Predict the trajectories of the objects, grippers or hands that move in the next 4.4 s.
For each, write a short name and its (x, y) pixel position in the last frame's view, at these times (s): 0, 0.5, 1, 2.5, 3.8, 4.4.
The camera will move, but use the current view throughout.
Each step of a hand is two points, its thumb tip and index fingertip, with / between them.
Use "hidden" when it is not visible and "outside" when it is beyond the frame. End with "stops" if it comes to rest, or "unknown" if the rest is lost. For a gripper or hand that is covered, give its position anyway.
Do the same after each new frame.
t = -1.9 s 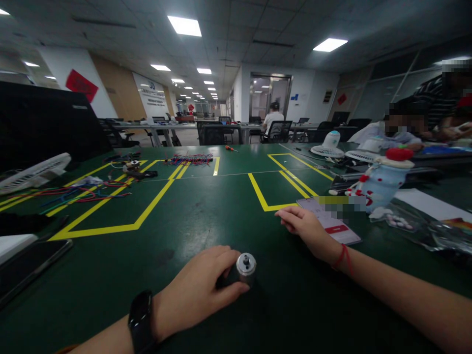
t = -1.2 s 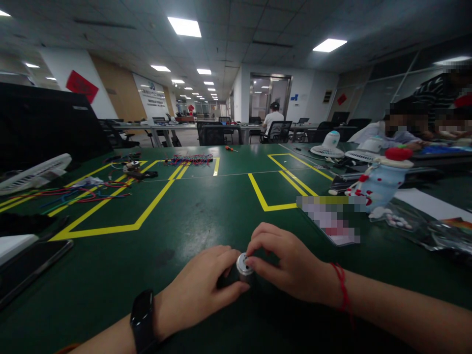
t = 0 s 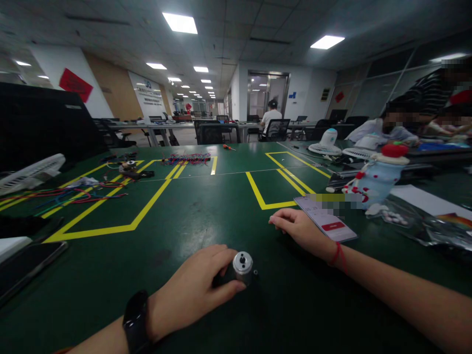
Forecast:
small dark metal gear: (256, 272) (253, 269) (243, 256) (242, 259) (240, 257) (255, 256)
right hand: (271, 218)/(271, 224) (253, 276)/(252, 269) (244, 258)/(241, 258) (267, 226)/(264, 227) (241, 256)/(239, 258) (257, 259)/(255, 259)

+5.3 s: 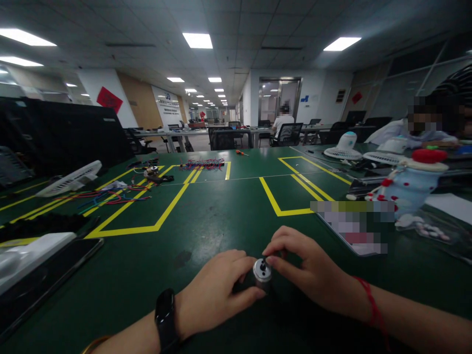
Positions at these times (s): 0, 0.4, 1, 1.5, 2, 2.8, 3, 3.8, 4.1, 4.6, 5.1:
small dark metal gear: (265, 258) (263, 260) (263, 266) (264, 267) (264, 266) (285, 261) (286, 265) (275, 250) (262, 266) stops
right hand: (271, 259)/(266, 259) (269, 265)/(264, 265) (269, 270)/(261, 264) (284, 237)/(281, 236) (270, 261)/(265, 255) (288, 263)/(287, 262) (292, 267)/(290, 265) (279, 254)/(276, 252) (269, 267)/(262, 267) (269, 272)/(257, 269) (279, 240)/(277, 243)

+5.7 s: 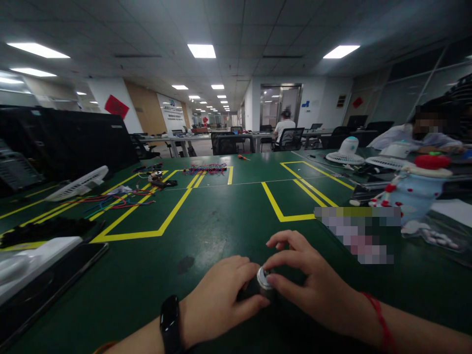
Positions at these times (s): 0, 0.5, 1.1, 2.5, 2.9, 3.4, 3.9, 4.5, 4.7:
small dark metal gear: (266, 274) (280, 268) (280, 275) (266, 270) (268, 273) (268, 273) (269, 273) (283, 286) (283, 286)
right hand: (270, 276)/(265, 271) (286, 273)/(281, 270) (285, 272)/(281, 266) (268, 271)/(261, 275) (284, 237)/(278, 237) (280, 260)/(278, 264) (274, 274)/(269, 272) (288, 294)/(282, 285) (289, 248)/(288, 248)

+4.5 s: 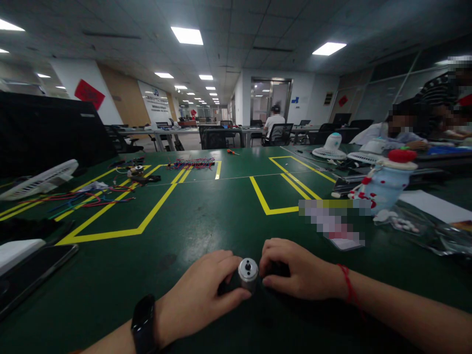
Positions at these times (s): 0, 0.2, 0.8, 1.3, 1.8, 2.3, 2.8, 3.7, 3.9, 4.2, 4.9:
small dark metal gear: (263, 277) (263, 277) (263, 277) (263, 277) (257, 267) (248, 266) (248, 266) (256, 243) (260, 268) (260, 268) (247, 266)
right hand: (267, 284)/(263, 276) (270, 240)/(269, 240) (279, 218)/(280, 202) (266, 280)/(260, 260) (258, 271)/(255, 268) (256, 263)/(245, 247) (262, 253)/(261, 255) (259, 252)/(258, 255) (264, 271)/(262, 270) (266, 266)/(259, 263) (252, 265)/(247, 264)

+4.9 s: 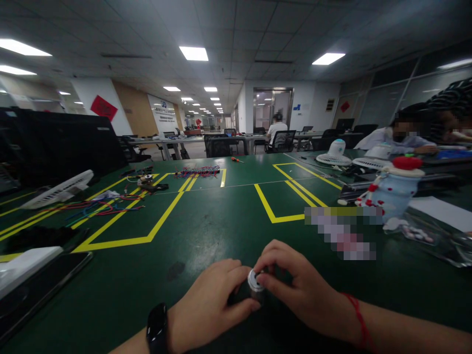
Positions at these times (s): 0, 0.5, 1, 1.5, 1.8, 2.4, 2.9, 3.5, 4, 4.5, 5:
small dark metal gear: (256, 275) (258, 276) (258, 276) (266, 253) (273, 281) (274, 286) (254, 277) (256, 271) (256, 276) stops
right hand: (261, 275)/(257, 274) (272, 263)/(264, 255) (268, 269)/(266, 268) (269, 259)/(268, 261) (280, 289)/(276, 284) (279, 293)/(275, 284) (257, 284)/(251, 279) (258, 275)/(253, 273) (258, 282)/(252, 279) (274, 245)/(270, 246) (266, 273)/(258, 271)

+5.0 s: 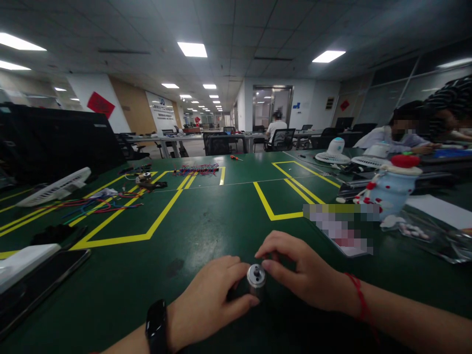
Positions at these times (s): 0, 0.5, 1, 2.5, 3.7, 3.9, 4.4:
small dark metal gear: (257, 271) (273, 278) (275, 278) (253, 273) (253, 271) (265, 254) (274, 277)
right hand: (264, 269)/(256, 267) (278, 283)/(273, 279) (277, 252)/(274, 252) (255, 280)/(253, 278) (256, 274)/(256, 273) (267, 260)/(267, 261) (277, 241)/(278, 249)

